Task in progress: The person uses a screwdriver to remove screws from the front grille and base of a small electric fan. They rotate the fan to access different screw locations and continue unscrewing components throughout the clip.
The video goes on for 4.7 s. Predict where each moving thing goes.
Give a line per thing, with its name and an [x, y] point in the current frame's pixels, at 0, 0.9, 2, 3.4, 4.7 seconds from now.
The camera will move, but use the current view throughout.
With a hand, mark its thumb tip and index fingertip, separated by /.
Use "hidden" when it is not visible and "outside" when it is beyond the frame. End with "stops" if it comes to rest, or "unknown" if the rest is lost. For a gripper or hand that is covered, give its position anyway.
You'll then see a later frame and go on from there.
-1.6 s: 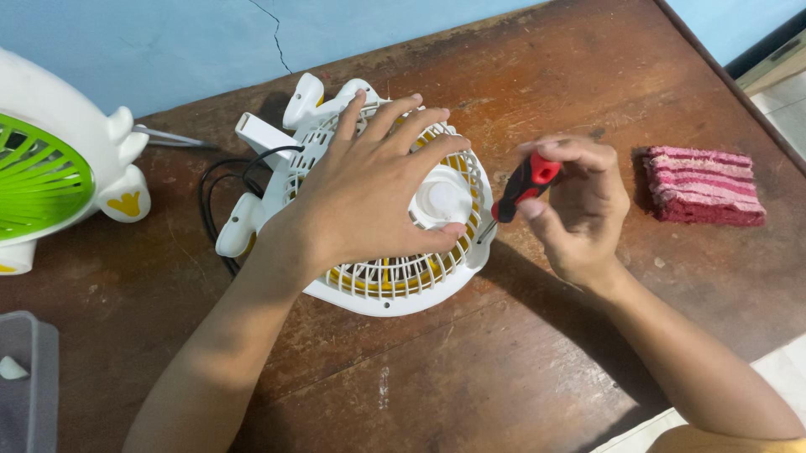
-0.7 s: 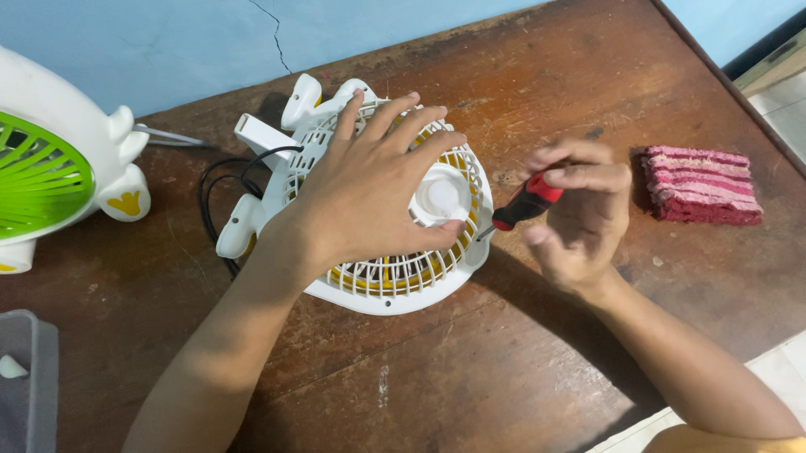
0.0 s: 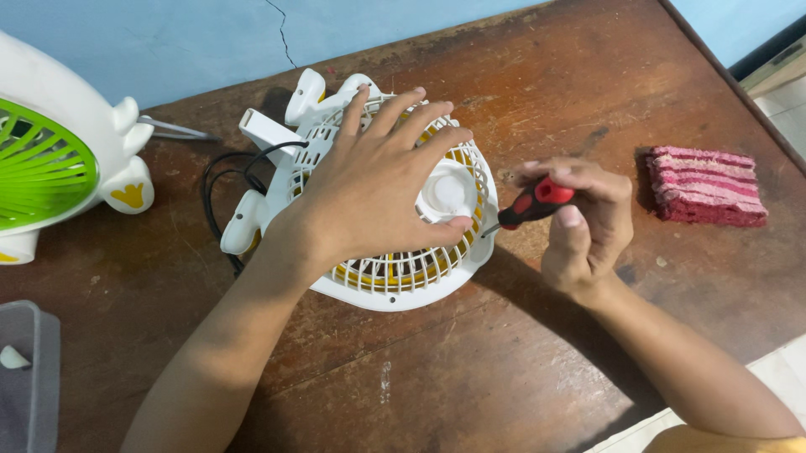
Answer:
white fan with yellow grille: [380, 199] [382, 199] [390, 212] [391, 211] [383, 217]
red and black screwdriver: [529, 208] [578, 174] [512, 213] [549, 213] [547, 189]
left hand: [463, 233]/[461, 130] [460, 232]/[461, 131] [440, 257]/[437, 126] [455, 255]/[438, 121] [487, 229]/[480, 168]
right hand: [563, 209]/[565, 176] [599, 180]/[644, 138] [485, 252]/[473, 196] [519, 230]/[541, 191] [527, 209]/[542, 148]

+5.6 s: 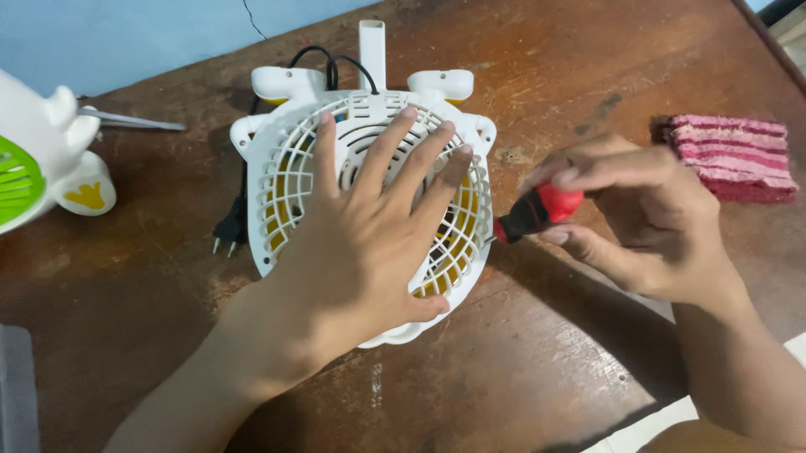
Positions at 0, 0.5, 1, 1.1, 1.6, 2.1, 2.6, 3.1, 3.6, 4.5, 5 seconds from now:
white fan with yellow grille: [368, 208] [371, 201] [368, 202] [366, 201] [370, 204] [373, 210] [366, 214] [362, 218] [356, 226] stops
red and black screwdriver: [531, 215] [546, 231] [556, 234] [558, 231] [617, 203] [565, 229] [525, 238] [527, 215] [523, 202] [523, 183] [520, 193]
left hand: [443, 305]/[444, 163] [434, 316]/[453, 157] [429, 314]/[454, 162] [428, 313]/[453, 161] [431, 310]/[458, 162] [436, 310]/[462, 165] [445, 315]/[461, 181] [438, 314]/[463, 177] [455, 301]/[457, 163] [464, 296]/[459, 153] [465, 295]/[456, 158]
right hand: [557, 244]/[572, 193] [589, 255]/[609, 210] [601, 217]/[627, 203] [606, 212]/[641, 189] [672, 214]/[716, 154] [600, 224]/[628, 188] [513, 243]/[531, 201] [549, 221]/[586, 171] [531, 218]/[569, 161] [528, 191]/[564, 131] [530, 211]/[579, 151]

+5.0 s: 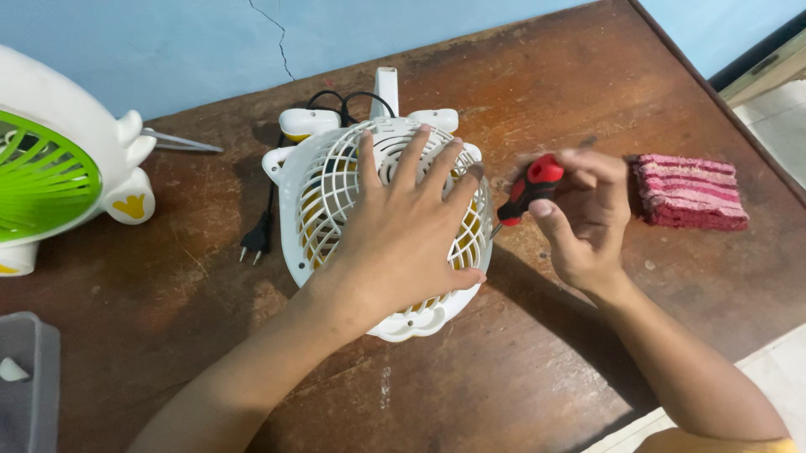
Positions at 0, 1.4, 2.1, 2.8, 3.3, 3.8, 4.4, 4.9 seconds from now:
red and black screwdriver: [524, 198] [538, 205] [539, 203] [573, 189] [546, 196] [540, 206] [540, 210] [542, 199]
right hand: [532, 212]/[571, 163] [528, 219]/[585, 169] [527, 217]/[591, 167] [577, 194]/[647, 154] [550, 207]/[607, 162] [533, 216]/[592, 172] [525, 219]/[598, 164] [540, 213]/[582, 155]

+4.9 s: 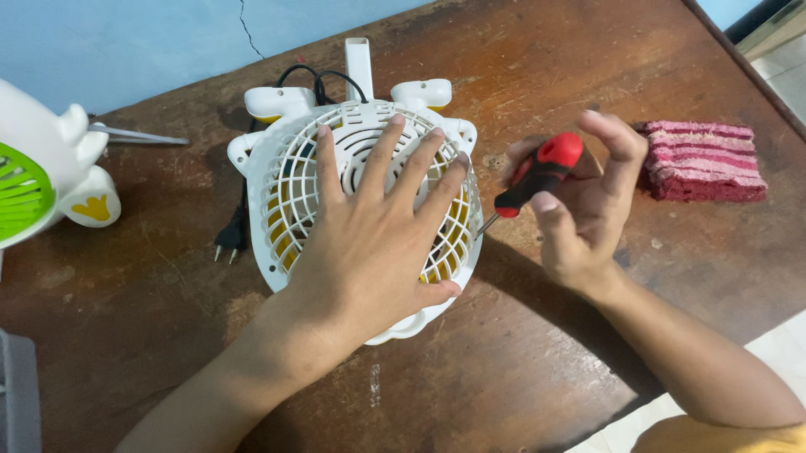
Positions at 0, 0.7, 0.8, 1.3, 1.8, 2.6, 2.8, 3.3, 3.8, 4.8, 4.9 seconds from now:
white fan with yellow grille: [365, 211] [365, 212] [365, 211] [367, 211] [368, 213] [375, 199] [372, 198] [371, 207] [375, 205] [363, 178] [364, 178]
red and black screwdriver: [528, 185] [525, 180] [534, 174] [524, 183] [534, 210] [601, 156] [590, 150] [576, 145] [559, 162] [503, 230] [500, 231]
left hand: [457, 296]/[456, 161] [456, 296]/[457, 159] [456, 296]/[457, 159] [454, 292]/[457, 163] [456, 297]/[458, 160] [385, 262]/[481, 206] [405, 316]/[471, 212] [452, 326]/[478, 201] [431, 299]/[469, 200] [424, 273]/[450, 126] [425, 273]/[449, 125]
right hand: [527, 201]/[572, 132] [533, 185]/[572, 121] [550, 177]/[585, 114] [532, 192]/[568, 135] [533, 218]/[584, 165] [623, 150]/[684, 92] [611, 149]/[680, 92] [581, 147]/[653, 96] [563, 163]/[619, 111] [505, 247]/[569, 196] [503, 249]/[563, 200]

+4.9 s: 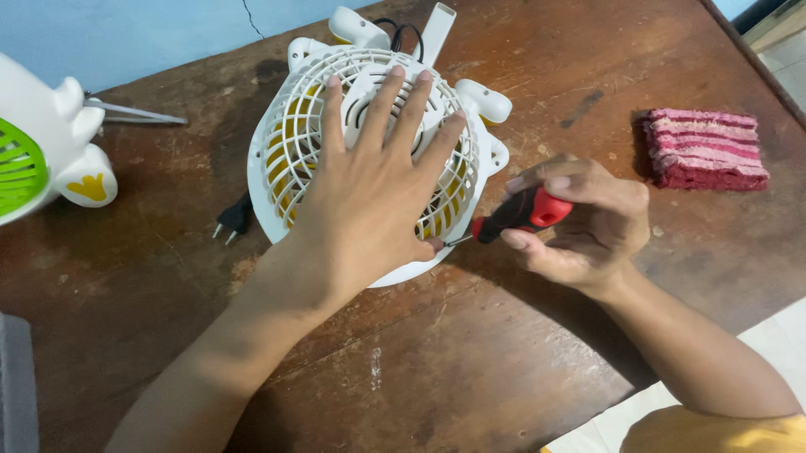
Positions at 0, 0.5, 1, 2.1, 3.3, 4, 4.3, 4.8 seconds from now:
red and black screwdriver: [508, 218] [489, 223] [491, 210] [487, 207] [491, 204] [491, 209] [488, 216] [493, 207]
right hand: [510, 237]/[573, 187] [496, 244]/[524, 192] [500, 228]/[546, 169] [493, 219]/[540, 164] [497, 216]/[516, 157] [499, 226]/[529, 174] [499, 230]/[530, 177] [490, 224]/[541, 168]

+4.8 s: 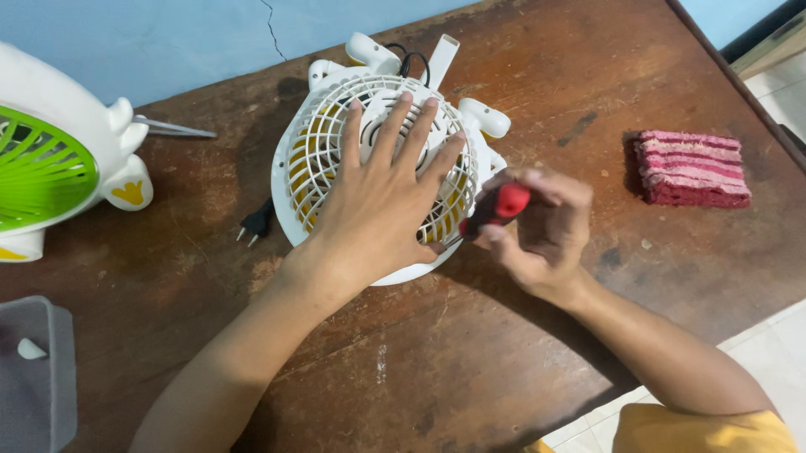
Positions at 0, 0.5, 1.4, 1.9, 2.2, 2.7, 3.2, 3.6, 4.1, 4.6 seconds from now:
white fan with yellow grille: [380, 174] [387, 169] [392, 157] [391, 154] [395, 143] [396, 120] [393, 124] stops
red and black screwdriver: [486, 215] [540, 186] [588, 139] [585, 146] [598, 145] [596, 133] [558, 152] [540, 163] [527, 154] [534, 159]
left hand: [435, 266]/[455, 132] [439, 254]/[457, 137] [389, 203]/[464, 162] [443, 226]/[466, 186] [490, 186]/[490, 85] [476, 180]/[485, 117] [420, 194]/[432, 200] [420, 196]/[432, 196] [420, 198]/[434, 194] [421, 195]/[429, 201]
right hand: [484, 230]/[527, 181] [569, 175]/[614, 142] [596, 149]/[659, 111] [599, 147]/[663, 107] [619, 145]/[690, 106] [621, 126]/[686, 102] [568, 150]/[623, 116] [531, 175]/[587, 134] [530, 167]/[555, 122] [534, 171]/[570, 128]

